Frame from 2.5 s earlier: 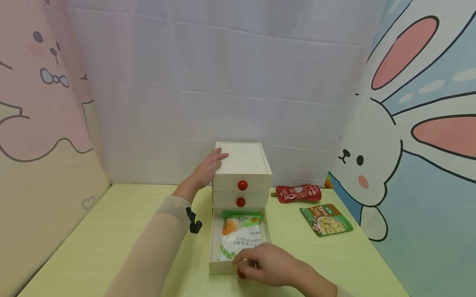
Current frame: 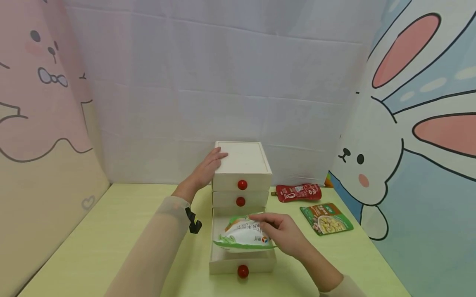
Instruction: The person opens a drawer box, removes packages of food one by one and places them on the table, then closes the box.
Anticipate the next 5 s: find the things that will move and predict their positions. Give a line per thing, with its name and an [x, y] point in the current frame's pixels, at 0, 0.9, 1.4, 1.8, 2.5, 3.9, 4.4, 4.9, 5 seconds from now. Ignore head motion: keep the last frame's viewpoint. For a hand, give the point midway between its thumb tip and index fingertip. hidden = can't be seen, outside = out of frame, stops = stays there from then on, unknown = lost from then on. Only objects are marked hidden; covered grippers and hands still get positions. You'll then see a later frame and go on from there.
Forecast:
white and green starch packet: [244, 234] [298, 211] [302, 226] [298, 223] [290, 221] stops
white drawer with red knob: [242, 253] [242, 253] [242, 253] [242, 253] [242, 253] [242, 253] [240, 244] stops
right hand: [254, 221] [305, 198] [305, 214] [304, 219] [299, 219] [244, 264] [239, 278] stops

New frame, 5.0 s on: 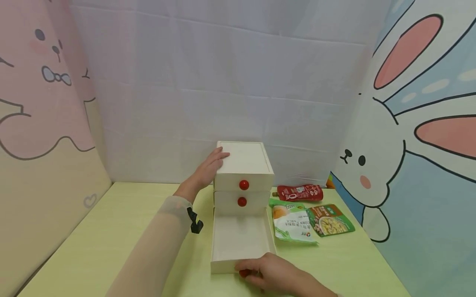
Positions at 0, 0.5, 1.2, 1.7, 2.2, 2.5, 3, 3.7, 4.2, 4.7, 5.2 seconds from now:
white drawer with red knob: [242, 244] [242, 243] [244, 244] [242, 236] [241, 229] [241, 228] [241, 226] [240, 222] [240, 218] [239, 216] [240, 214]
right hand: [239, 278] [239, 274] [241, 276] [238, 264] [237, 249] [237, 249] [238, 242] [236, 234] [235, 226] [234, 222] [234, 219]

